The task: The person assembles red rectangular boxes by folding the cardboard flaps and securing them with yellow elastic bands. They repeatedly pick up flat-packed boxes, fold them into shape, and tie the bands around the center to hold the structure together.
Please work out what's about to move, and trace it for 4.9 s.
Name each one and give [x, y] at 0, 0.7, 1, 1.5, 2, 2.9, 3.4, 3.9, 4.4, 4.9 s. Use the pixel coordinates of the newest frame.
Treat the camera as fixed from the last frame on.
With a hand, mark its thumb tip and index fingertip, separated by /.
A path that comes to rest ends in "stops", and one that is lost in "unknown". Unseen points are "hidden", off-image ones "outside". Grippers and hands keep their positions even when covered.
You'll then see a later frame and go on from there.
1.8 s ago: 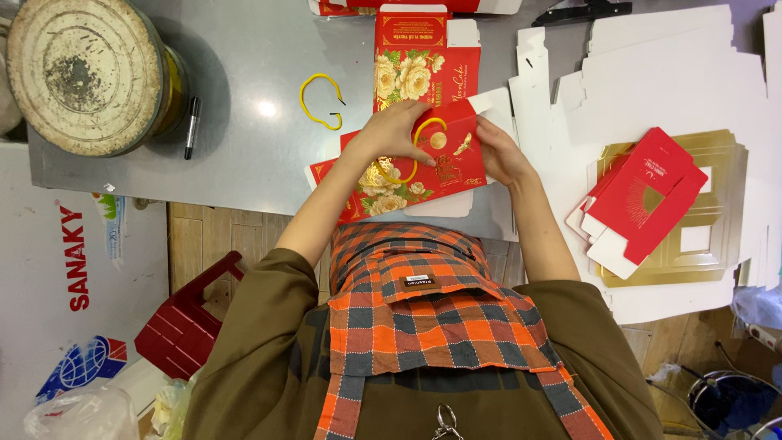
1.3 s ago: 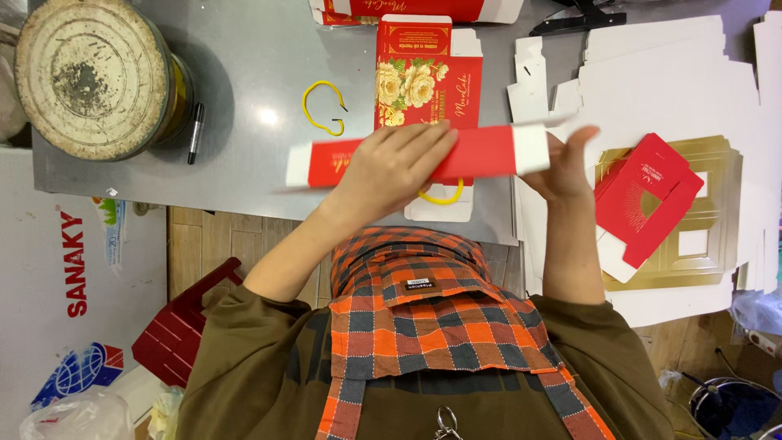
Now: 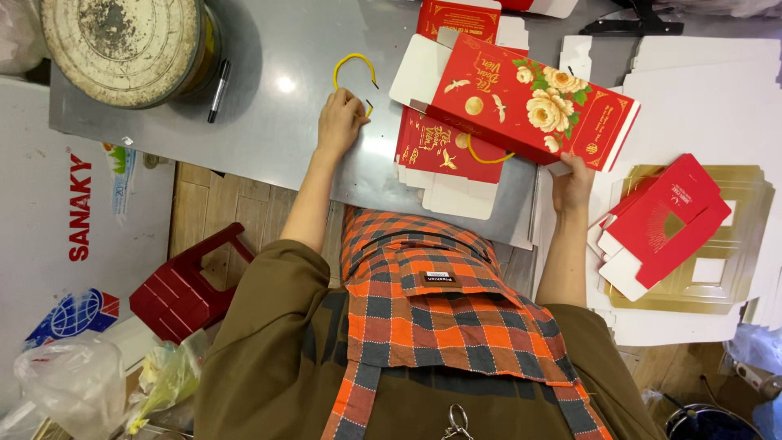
red floral mooncake box: [519, 100] [464, 96] [465, 96] [469, 103] [476, 99] [470, 101] [471, 101] [470, 100] [471, 94] [482, 83]
yellow cord: [351, 71] [393, 103] [393, 103] [409, 93] [427, 77] [410, 77] [412, 81] [413, 80] [418, 104] [400, 98]
yellow cord: [486, 159] [449, 158] [450, 158] [447, 160] [448, 157] hidden hidden hidden hidden [468, 142]
left hand: [365, 119]/[358, 111] [460, 120]/[460, 106] [461, 128]/[461, 121] [465, 145]/[466, 134] [466, 137]/[468, 135] [458, 138]/[459, 118] [459, 143]/[453, 138] [464, 130]/[459, 126] [484, 135]/[475, 127] [340, 69]/[338, 67]
right hand: [566, 155]/[569, 135] [505, 143]/[497, 140] [501, 145]/[492, 144] [513, 166]/[511, 130] [521, 121]/[512, 96] [517, 118]/[506, 99] [512, 114]/[500, 98] [514, 123]/[505, 113] [527, 146]/[552, 123] [488, 138]/[490, 111]

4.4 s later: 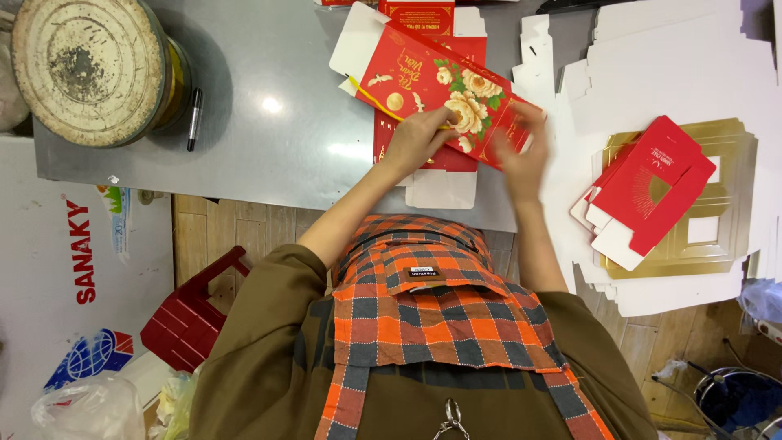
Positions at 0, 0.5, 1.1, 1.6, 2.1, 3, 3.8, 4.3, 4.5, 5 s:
red floral mooncake box: [437, 90] [446, 79] [447, 76] [459, 80] [438, 59] [441, 64] [445, 72] [447, 65] [452, 66] [444, 72]
yellow cord: [384, 108] [368, 104] [436, 119] [434, 131] [475, 87] [480, 81] [476, 97] [477, 96] [470, 100] [495, 103]
yellow cord: hidden [436, 140] hidden hidden hidden hidden hidden hidden hidden [460, 124]
left hand: [455, 129]/[445, 122] [305, 84]/[303, 82] [412, 118]/[403, 111] [400, 99]/[397, 71] [407, 104]/[416, 83] [418, 128]/[427, 111] [415, 119]/[425, 125] [420, 112]/[420, 101] [404, 107]/[399, 91] [391, 110]/[388, 96]
right hand: [500, 135]/[521, 108] [463, 132]/[460, 105] [413, 134]/[417, 97] [422, 107]/[422, 102] [442, 108]/[449, 100] [441, 114]/[445, 108] [439, 121]/[448, 117] [450, 106]/[461, 97] [474, 100]/[479, 92] [530, 93]/[542, 88]

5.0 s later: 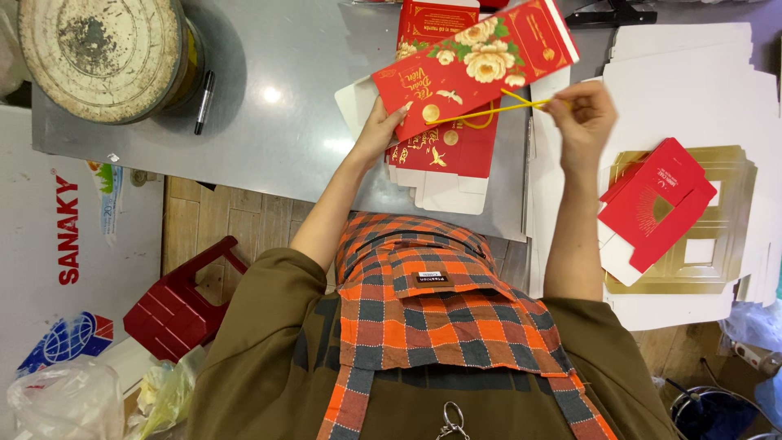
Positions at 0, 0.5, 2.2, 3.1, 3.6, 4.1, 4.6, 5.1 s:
red floral mooncake box: [464, 71] [481, 80] outside outside stops
yellow cord: [513, 106] [453, 123] outside hidden hidden outside stops
yellow cord: [479, 125] [469, 134] outside [472, 15] stops
yellow cord: hidden hidden hidden hidden hidden outside [335, 186] [299, 126]
yellow cord: hidden hidden hidden hidden hidden outside [441, 158] [555, 181]
left hand: [405, 105]/[402, 90] [401, 86]/[384, 59] [412, 311]/[413, 297] [408, 159]/[412, 150] [351, 78]/[350, 75] [374, 51]/[398, 55] [389, 128]/[400, 137] [387, 135]/[365, 104]
right hand: [549, 99]/[562, 95] [474, 109]/[465, 85] outside unknown

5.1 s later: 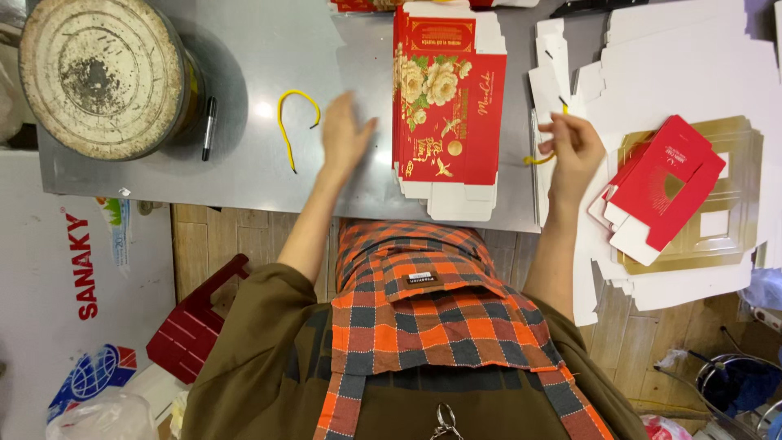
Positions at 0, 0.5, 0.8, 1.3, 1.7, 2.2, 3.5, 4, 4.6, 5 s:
red floral mooncake box: [450, 112] [456, 112] [453, 125] [428, 134] [466, 95] [484, 76] [490, 62] [506, 75] [535, 36] [532, 64]
yellow cord: [545, 149] [528, 102] hidden hidden hidden hidden [561, 126] [515, 111] [516, 144] [523, 131]
left hand: [377, 125]/[351, 96] [422, 139]/[406, 103] [421, 124]/[411, 67] [374, 177]/[410, 97] [427, 100]/[415, 4] [438, 107]/[417, 67] [418, 8]/[399, 21] [412, 43]/[445, 62] [473, 87]/[479, 89] [471, 75]/[485, 70]
right hand: [555, 124]/[552, 114] [496, 126]/[518, 106] [514, 125]/[507, 109] [482, 128]/[472, 94] [460, 138]/[457, 78] [516, 72]/[513, 59] [588, 74]/[589, 67] [501, 104]/[503, 99] [466, 132]/[464, 130] [524, 83]/[537, 73]

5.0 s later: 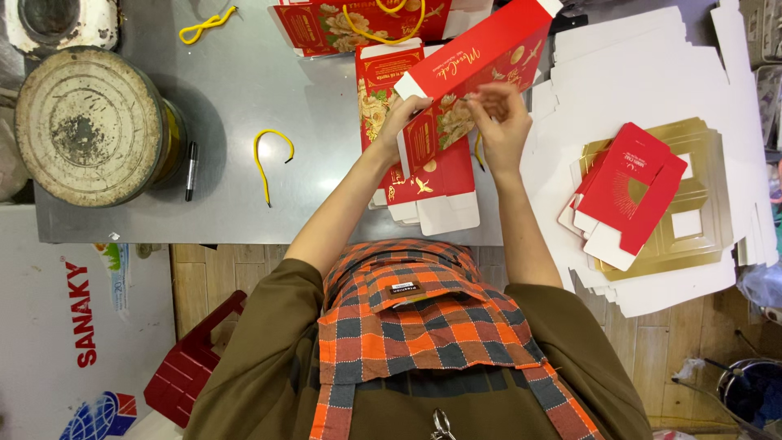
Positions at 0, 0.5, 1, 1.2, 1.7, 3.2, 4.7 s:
red floral mooncake box: [474, 86] [446, 77] [429, 76] [426, 81] [404, 98] [339, 99] [374, 162]
yellow cord: [478, 147] [470, 104] [440, 140] [439, 148] [449, 149] [336, 96] [309, 147]
left hand: [424, 99]/[438, 93] [391, 142]/[416, 100] [417, 129]/[409, 110] [415, 122]/[412, 107] [372, 160]/[392, 124] [261, 84]/[295, 87] [396, 150]/[396, 143]
right hand: [472, 102]/[482, 93] [459, 101]/[482, 97] [435, 118]/[445, 108] [437, 117]/[441, 113] [458, 116]/[476, 109] [394, 68]/[397, 56] [433, 151]/[432, 139]

